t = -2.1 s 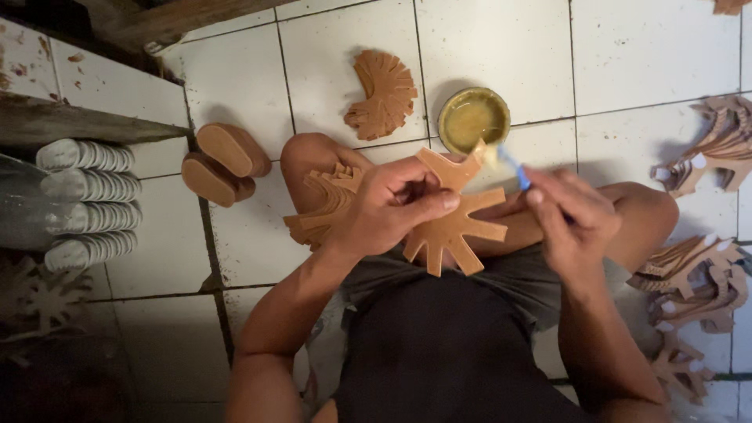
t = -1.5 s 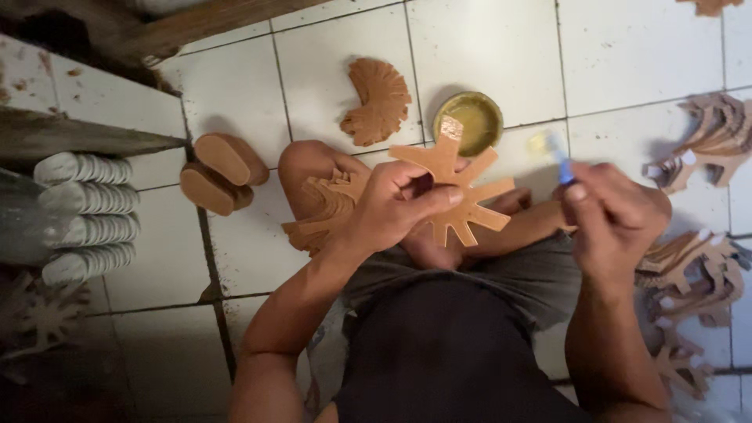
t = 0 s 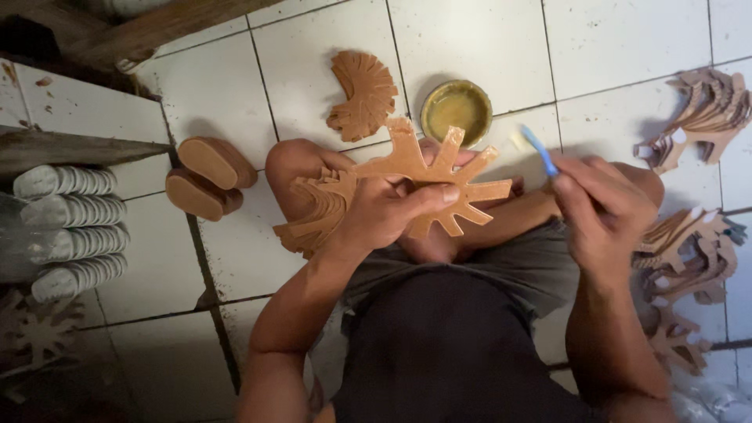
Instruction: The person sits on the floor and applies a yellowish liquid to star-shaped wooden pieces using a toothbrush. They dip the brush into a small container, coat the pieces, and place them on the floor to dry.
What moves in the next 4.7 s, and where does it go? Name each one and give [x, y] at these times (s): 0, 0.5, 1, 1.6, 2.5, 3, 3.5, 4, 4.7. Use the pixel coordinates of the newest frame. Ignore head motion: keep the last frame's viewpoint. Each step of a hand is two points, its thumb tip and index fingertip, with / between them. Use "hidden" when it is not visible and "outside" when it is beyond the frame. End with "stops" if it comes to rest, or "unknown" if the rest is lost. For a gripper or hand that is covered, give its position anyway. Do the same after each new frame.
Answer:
blue toothbrush: [542, 154] [547, 163] [535, 157] [540, 167] [543, 132] [534, 138] [533, 160] [525, 95] [645, 113]
tan star-shaped cutout piece: [437, 186] [422, 167] [424, 165] [424, 163] [417, 150] [417, 151] [418, 149] [414, 152] [397, 129]
left hand: [446, 191]/[459, 156] [435, 166]/[434, 140] [438, 168]/[434, 140] [442, 165]/[450, 154] [440, 154]/[409, 122] [456, 165]/[460, 151] [451, 167]/[458, 154] [437, 177]/[448, 159] [412, 138]/[426, 123]
right hand: [559, 181]/[553, 167] [562, 180]/[560, 161] [553, 183]/[554, 165] [556, 188]/[553, 170] [559, 165]/[564, 145] [530, 177]/[521, 155] [541, 179]/[537, 159] [535, 122]/[532, 105] [646, 148]/[645, 134]

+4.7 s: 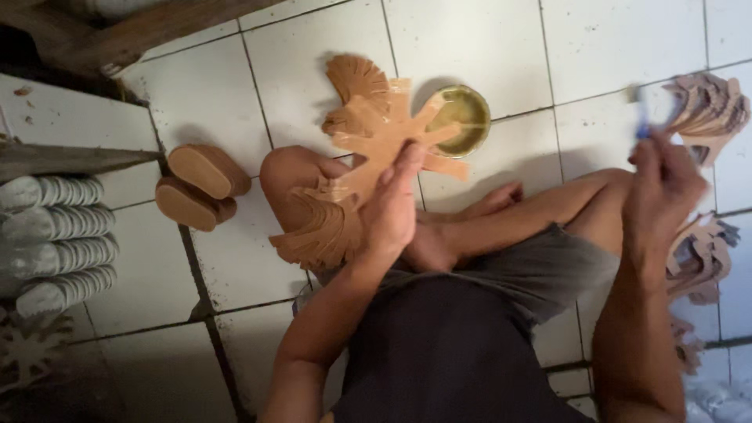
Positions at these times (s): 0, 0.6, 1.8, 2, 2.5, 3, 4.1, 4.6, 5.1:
blue toothbrush: [643, 120] [538, 156] [507, 153] [514, 166] [572, 125] [677, 140] [659, 137] [654, 132] [679, 112]
tan star-shaped cutout piece: [396, 139] [426, 141] [407, 131] [404, 129] [428, 125] [527, 113] outside outside outside
left hand: [412, 148]/[425, 132] [443, 150]/[460, 140] [434, 141]/[458, 144] [435, 135]/[462, 138] [453, 141]/[470, 147] [517, 128]/[519, 131] outside outside [517, 23]/[513, 27]
right hand: [644, 155]/[643, 141] [545, 182]/[544, 161] [521, 178]/[520, 158] [524, 187]/[522, 167] [582, 153]/[572, 136] [670, 159]/[666, 149] [657, 155]/[659, 147] [654, 151]/[652, 146] [677, 132]/[672, 126]

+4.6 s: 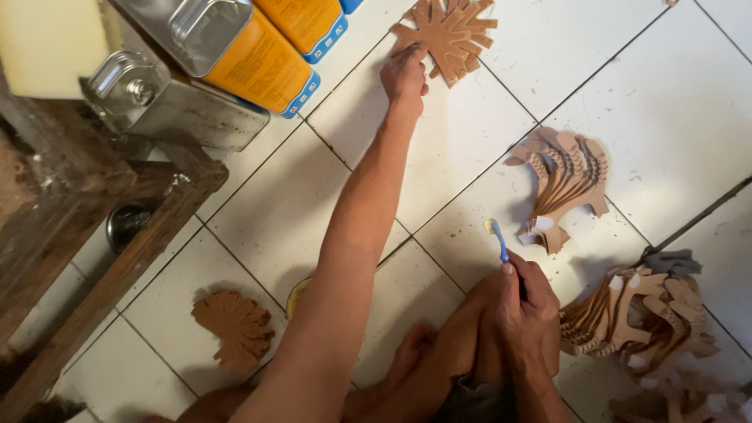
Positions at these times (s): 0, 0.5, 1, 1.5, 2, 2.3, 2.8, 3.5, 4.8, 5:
blue toothbrush: [501, 242] [495, 241] [439, 200] [351, 284] [336, 298] [469, 292] outside outside outside outside
tan star-shaped cutout piece: [441, 34] [441, 53] [441, 53] [441, 53] [441, 53] hidden hidden hidden hidden hidden
tan star-shaped cutout piece: hidden hidden [220, 340] [215, 325] [180, 379] outside outside outside outside outside
left hand: [429, 34]/[428, 37] [312, 204]/[314, 205] [241, 387]/[240, 374] [233, 326]/[213, 325] [211, 375]/[192, 358] outside/[186, 415] outside outside outside outside
right hand: [510, 267]/[508, 256] [501, 271]/[502, 249] [448, 223]/[445, 213] [367, 297]/[363, 282] [358, 307]/[360, 297] [495, 307]/[485, 298] outside outside outside outside

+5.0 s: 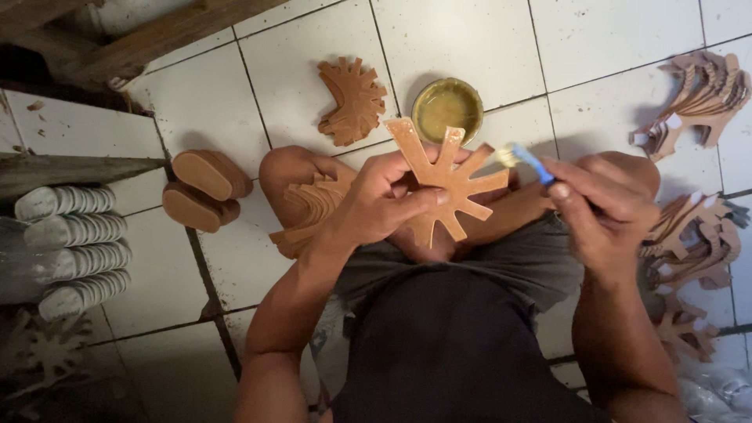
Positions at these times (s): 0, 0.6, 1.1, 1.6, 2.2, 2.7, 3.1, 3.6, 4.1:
blue toothbrush: [532, 163] [592, 110] [526, 159] [538, 171] [530, 156] [527, 150] [580, 116] [520, 140] [519, 151]
tan star-shaped cutout piece: [442, 188] [440, 181] [442, 183] [439, 184] [440, 155] [432, 156] [417, 150] [420, 145] [424, 147]
left hand: [443, 196]/[458, 155] [439, 194]/[449, 153] [448, 190]/[466, 154] [446, 193]/[463, 159] [451, 165]/[451, 119] [442, 161]/[443, 121] [426, 156]/[421, 118] stops
right hand: [557, 182]/[556, 162] [608, 131]/[600, 119] [548, 181]/[544, 168] [555, 183]/[552, 163] [550, 181]/[544, 163] [550, 180]/[547, 162] [585, 154]/[579, 137] [535, 170]/[532, 155] [541, 173]/[534, 158]

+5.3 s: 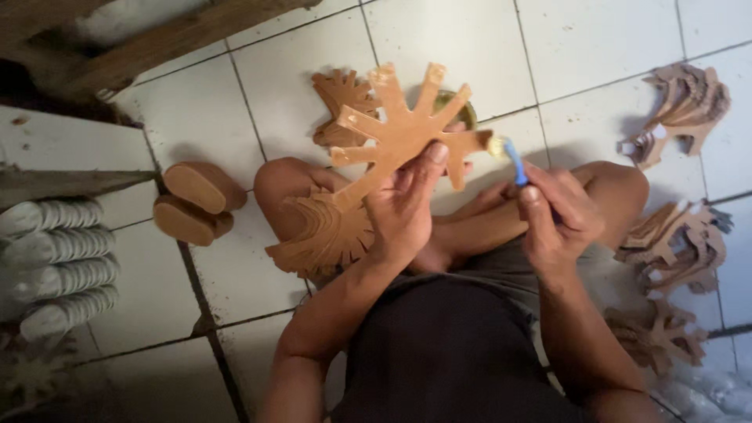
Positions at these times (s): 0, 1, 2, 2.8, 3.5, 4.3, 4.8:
blue toothbrush: [516, 162] [676, 125] [655, 141] [643, 143] [642, 143] [632, 144] [631, 144]
tan star-shaped cutout piece: [407, 134] [439, 113] outside outside outside outside outside
left hand: [436, 153]/[440, 129] [451, 136]/[455, 127] outside outside outside outside outside
right hand: [530, 187]/[528, 168] [675, 147]/[661, 134] [651, 160]/[650, 151] [643, 161]/[642, 155] [642, 158]/[639, 155] [633, 162]/[633, 156] [632, 162]/[633, 157]

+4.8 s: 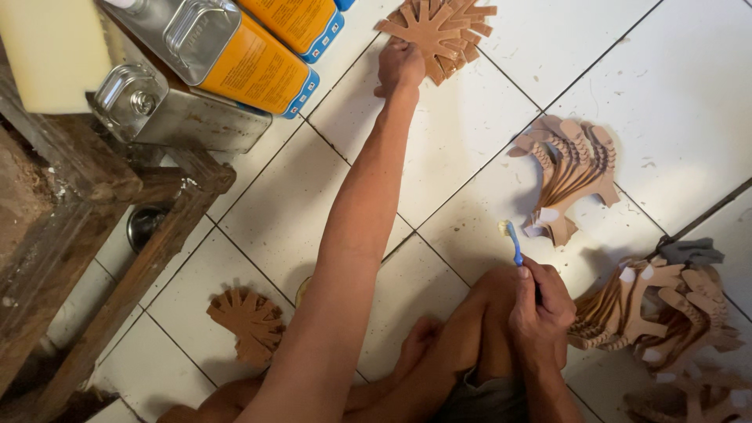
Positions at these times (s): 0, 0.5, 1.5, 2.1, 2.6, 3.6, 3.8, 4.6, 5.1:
blue toothbrush: [515, 244] [517, 240] [339, 294] [364, 312] [397, 337] [342, 356] [321, 360] outside outside
tan star-shaped cutout piece: [424, 34] [424, 35] hidden hidden hidden hidden hidden outside hidden
tan star-shaped cutout piece: hidden hidden [292, 422] [284, 417] [296, 402] [284, 422] [281, 411] outside outside
left hand: [416, 35]/[417, 40] [416, 42]/[417, 50] [230, 319]/[228, 310] outside outside outside outside outside outside
right hand: [524, 268]/[524, 258] [526, 265]/[525, 253] [365, 306]/[361, 292] [474, 261]/[471, 254] [422, 363]/[410, 344] [354, 372]/[348, 354] [339, 379]/[331, 361] outside outside

